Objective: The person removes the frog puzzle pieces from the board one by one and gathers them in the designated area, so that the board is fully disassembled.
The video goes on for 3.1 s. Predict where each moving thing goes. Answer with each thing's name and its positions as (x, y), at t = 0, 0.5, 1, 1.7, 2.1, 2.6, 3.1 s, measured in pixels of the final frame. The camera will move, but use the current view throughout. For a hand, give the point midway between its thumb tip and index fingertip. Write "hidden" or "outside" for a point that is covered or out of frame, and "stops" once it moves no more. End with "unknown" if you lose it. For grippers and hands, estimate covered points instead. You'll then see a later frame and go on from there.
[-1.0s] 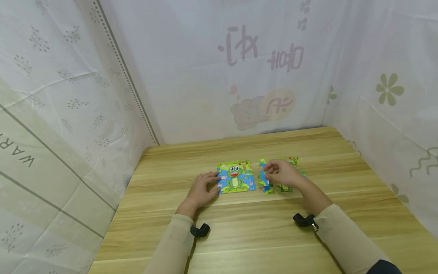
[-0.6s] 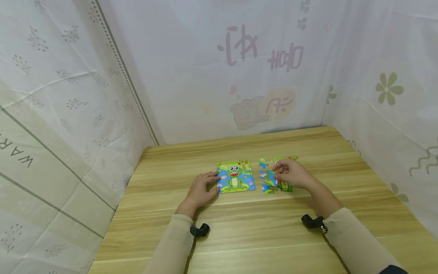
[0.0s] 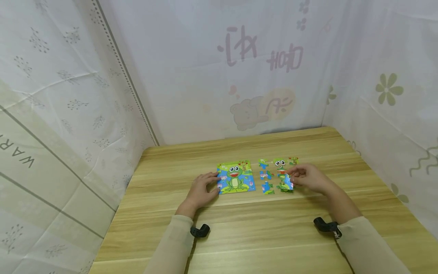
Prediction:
blue and green corner puzzle piece: (287, 182) (296, 186) (303, 188) stops
right hand: (286, 178) (295, 181) (302, 183) stops

